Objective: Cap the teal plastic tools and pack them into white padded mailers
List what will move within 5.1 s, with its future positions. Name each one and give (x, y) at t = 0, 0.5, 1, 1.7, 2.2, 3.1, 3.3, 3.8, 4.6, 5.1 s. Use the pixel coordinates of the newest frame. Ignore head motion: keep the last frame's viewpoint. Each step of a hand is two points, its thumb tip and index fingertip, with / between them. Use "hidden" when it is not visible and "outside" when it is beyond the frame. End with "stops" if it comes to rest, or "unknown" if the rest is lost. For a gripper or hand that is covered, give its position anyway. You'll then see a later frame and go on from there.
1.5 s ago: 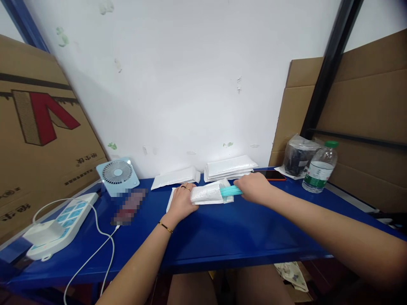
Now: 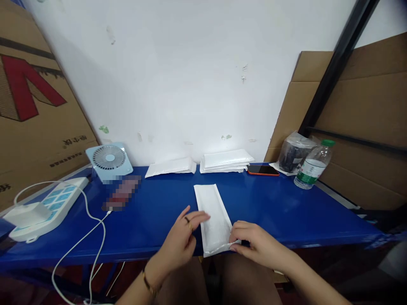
white padded mailer: (213, 218) (208, 207) (159, 150) (167, 162) stops
white padded mailer: (227, 158) (227, 158) (227, 158) (222, 155) (203, 202) (202, 170) (186, 168) (196, 170) (173, 180) (173, 180)
bunch of teal plastic tools: hidden hidden hidden hidden hidden (232, 200) (230, 192) (230, 196) stops
left hand: (192, 236)/(211, 218) (203, 240)/(205, 222) (183, 227)/(185, 217) (202, 212)/(201, 205) (188, 185)/(204, 184) (218, 167)/(194, 150) (198, 164)/(175, 151) (203, 180)/(200, 154) (214, 179)/(215, 178) (215, 185)/(218, 183)
right hand: (235, 247)/(231, 250) (229, 224)/(221, 226) (181, 138)/(182, 141) (241, 147)/(245, 148) (230, 220)/(220, 222) (227, 186)/(224, 191) (234, 179)/(233, 186) (240, 177)/(241, 186) (228, 182)/(228, 182) (230, 180)/(228, 180)

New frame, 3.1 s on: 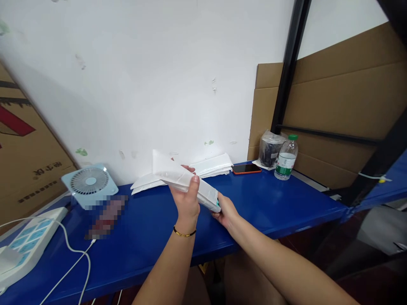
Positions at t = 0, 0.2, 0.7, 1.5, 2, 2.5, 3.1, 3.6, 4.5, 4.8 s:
white padded mailer: (184, 180) (167, 181) (180, 181) (161, 193) stops
bunch of teal plastic tools: (218, 204) (216, 196) (218, 200) stops
left hand: (196, 176)/(173, 163) (178, 175)/(155, 167) (188, 190)/(182, 165) (201, 186)/(203, 185) (204, 191)/(207, 189) (201, 190)/(203, 189) (200, 193)/(199, 196) (209, 197)/(208, 195) (202, 191)/(203, 188) (208, 193)/(207, 196)
right hand: (214, 191)/(211, 196) (219, 183)/(219, 190) (226, 180)/(228, 188) (215, 186)/(216, 187) (216, 184)/(215, 184) (222, 182)/(221, 182) (222, 188)/(224, 188) (224, 191)/(226, 190) (226, 193)/(228, 191) (221, 191)/(223, 191)

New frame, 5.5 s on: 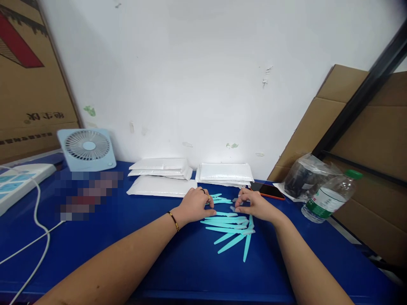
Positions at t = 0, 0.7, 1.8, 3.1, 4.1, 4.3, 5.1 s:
teal plastic tool: (247, 245) (247, 245) (247, 245) (247, 245) (247, 245) (247, 245) (247, 235)
teal plastic tool: (232, 243) (232, 243) (232, 243) (232, 243) (232, 243) (232, 243) (226, 215)
left hand: (216, 212)/(212, 207) (213, 206)/(210, 201) (209, 208)/(207, 206) (217, 221)/(212, 220) (211, 212)/(207, 213) (218, 216)/(211, 209) (226, 231)/(219, 224)
right hand: (236, 208)/(238, 208) (241, 208)/(242, 206) (244, 209)/(246, 207) (246, 221)/(242, 220) (241, 214)/(245, 213) (250, 223)/(247, 216) (265, 235)/(258, 226)

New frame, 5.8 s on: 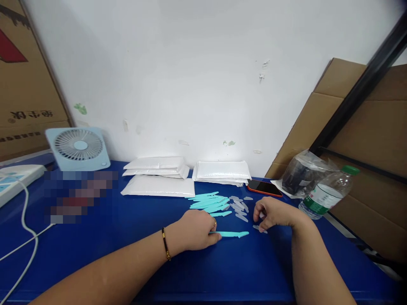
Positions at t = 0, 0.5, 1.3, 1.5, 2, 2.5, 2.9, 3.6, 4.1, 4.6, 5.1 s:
teal plastic tool: (231, 234) (232, 236) (232, 236) (232, 236) (228, 226) (229, 229) (236, 232) (232, 241) stops
teal plastic tool: (221, 214) (221, 214) (226, 221) (228, 220) (226, 225) (226, 225) (229, 218) (225, 233) stops
left hand: (221, 237)/(209, 238) (220, 231)/(218, 221) (222, 238)/(222, 233) (222, 245)/(217, 235) (211, 224)/(208, 228) (216, 229)/(212, 232) (226, 237)/(222, 224) (213, 224)/(207, 227) (208, 224)/(213, 226) (214, 215)/(216, 211) (209, 214)/(209, 214)
right hand: (262, 232)/(258, 223) (245, 218)/(243, 217) (237, 219)/(238, 220) (238, 209)/(237, 208) (254, 226)/(252, 223) (247, 230)/(245, 226) (267, 230)/(263, 226) (237, 214)/(233, 214) (233, 213)/(231, 215) (233, 209)/(229, 207) (243, 214)/(243, 214)

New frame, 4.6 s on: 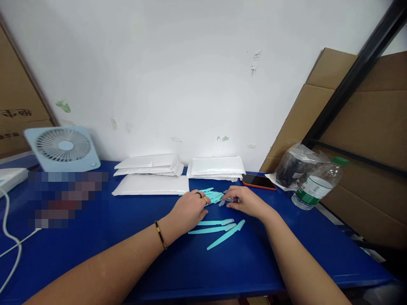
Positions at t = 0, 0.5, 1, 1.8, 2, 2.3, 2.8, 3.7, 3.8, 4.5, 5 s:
left hand: (207, 212)/(210, 207) (203, 210)/(203, 211) (212, 222)/(215, 221) (211, 220)/(211, 218) (210, 220)/(211, 217) (213, 223)/(213, 217) unknown
right hand: (227, 205)/(223, 203) (237, 209)/(237, 209) (232, 210)/(230, 210) (237, 205)/(234, 203) (235, 205)/(232, 204) (235, 204)/(230, 204) (232, 203)/(228, 204) (232, 200)/(227, 201) (229, 200)/(225, 202) (241, 204)/(238, 203) (235, 202)/(232, 202)

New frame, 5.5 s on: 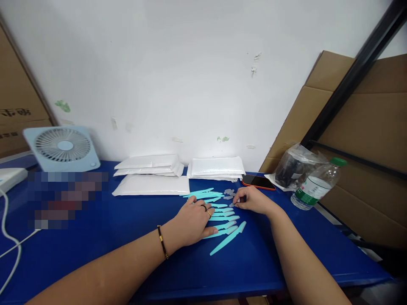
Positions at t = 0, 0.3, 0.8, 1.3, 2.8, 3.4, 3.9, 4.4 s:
left hand: (220, 230)/(216, 214) (221, 234)/(219, 214) (221, 231)/(218, 207) (216, 227)/(214, 209) (217, 231)/(214, 210) (216, 223)/(215, 202) stops
right hand: (237, 205)/(233, 204) (230, 205)/(227, 205) (231, 198)/(230, 198) (229, 198)/(228, 199) (233, 202)/(231, 202) (236, 194)/(232, 193) (233, 199)/(232, 201) (233, 200)/(233, 202)

